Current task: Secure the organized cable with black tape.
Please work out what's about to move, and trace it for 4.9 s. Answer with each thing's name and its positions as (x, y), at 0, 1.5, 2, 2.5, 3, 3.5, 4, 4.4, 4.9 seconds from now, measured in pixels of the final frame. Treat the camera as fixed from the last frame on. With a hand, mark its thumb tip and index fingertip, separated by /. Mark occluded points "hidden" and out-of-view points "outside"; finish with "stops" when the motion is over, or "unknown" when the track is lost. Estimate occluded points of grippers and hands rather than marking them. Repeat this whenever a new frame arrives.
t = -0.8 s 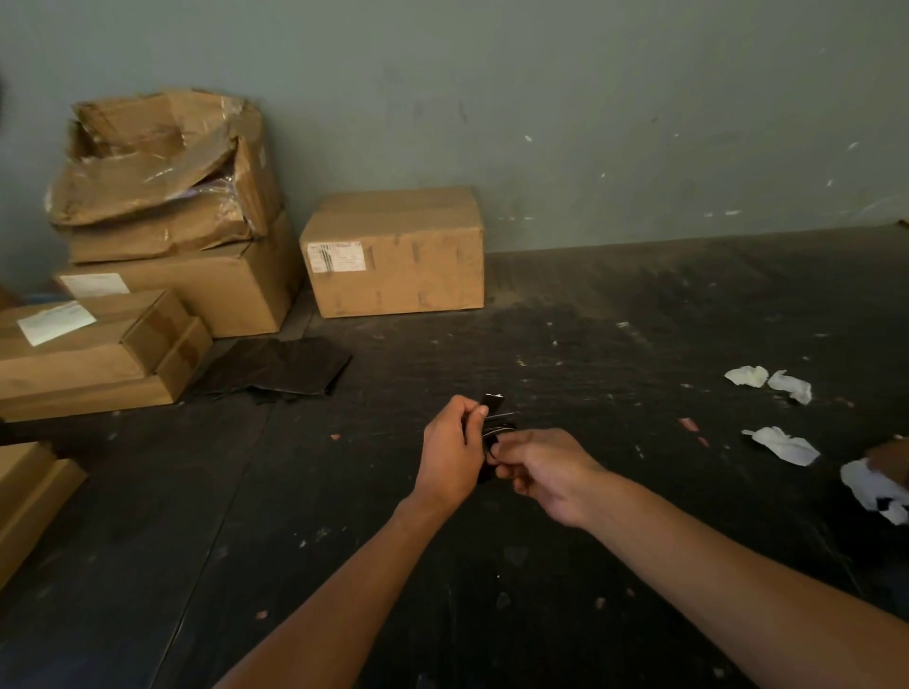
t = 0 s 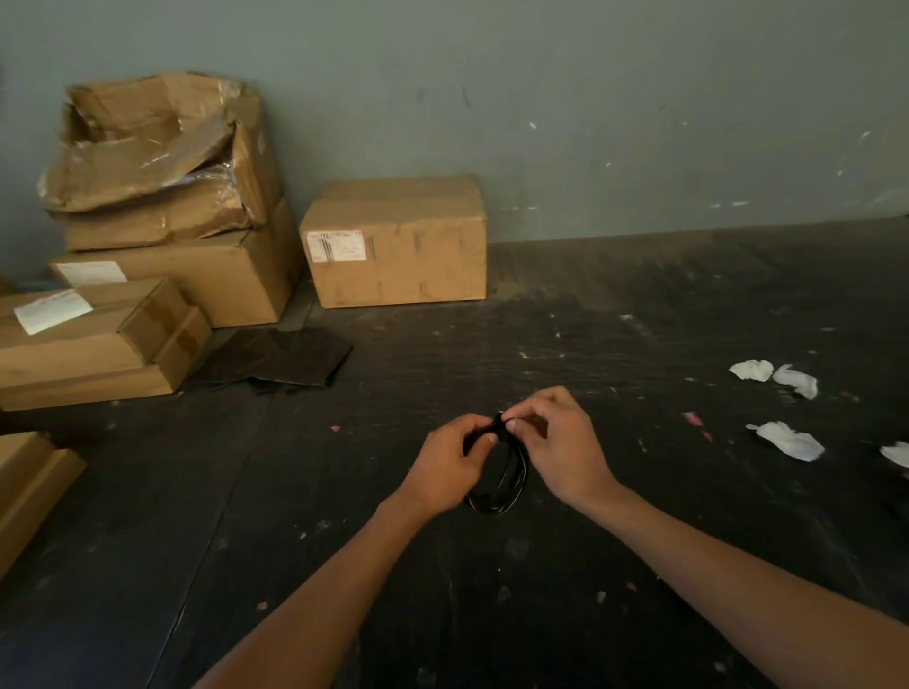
coiled black cable: (497, 469) (499, 474) (504, 431) (517, 427) (522, 484) (512, 514) (497, 493) (482, 481) (487, 485)
piece of black tape: hidden (672, 586) (672, 586) (672, 586) (676, 578) (618, 535) (515, 446) (492, 442) (499, 451)
left hand: (493, 435)/(503, 426) (503, 444)/(509, 440) (490, 428)/(490, 415) (490, 415)/(504, 420) (501, 452)/(511, 435) (504, 471)/(533, 473) (502, 442)/(518, 460) (479, 438)/(495, 456) (488, 442)/(502, 461)
right hand: (512, 422)/(502, 414) (515, 429)/(508, 410) (548, 398)/(542, 387) (562, 450)/(556, 436) (661, 569)/(659, 551) (622, 546)/(616, 524) (518, 461)/(516, 438) (506, 446)/(489, 435) (505, 456)/(498, 449)

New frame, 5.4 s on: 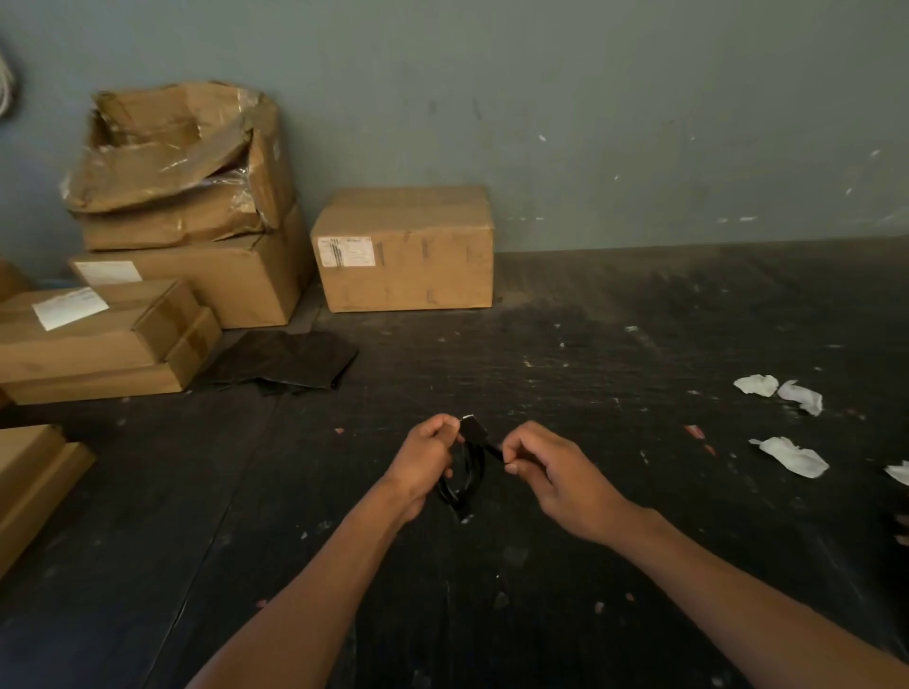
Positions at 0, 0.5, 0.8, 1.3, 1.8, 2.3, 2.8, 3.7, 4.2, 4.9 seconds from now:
coiled black cable: (460, 469) (488, 438) (474, 441) (493, 442) (484, 444) (470, 452) (473, 446) (488, 457) (492, 446) (492, 489)
piece of black tape: (483, 440) (498, 443) (496, 442) (487, 443) (482, 441) (473, 442) (479, 421) (500, 418) hidden hidden
left hand: (457, 425)/(473, 439) (477, 422)/(488, 438) (471, 422)/(477, 403) (478, 426)/(486, 412) (471, 431)/(479, 415) (462, 424)/(470, 405) (467, 427)/(455, 406) (480, 429)/(478, 410) (461, 448)/(462, 422) (457, 475)/(465, 459)
right hand: (509, 466)/(504, 466) (501, 435)/(501, 445) (500, 456)/(490, 454) (482, 443)/(479, 447) (483, 442)/(473, 436) (484, 445)/(484, 431) (490, 424)/(486, 420) (510, 409)/(494, 401) (536, 435)/(515, 417) (522, 489)/(518, 473)

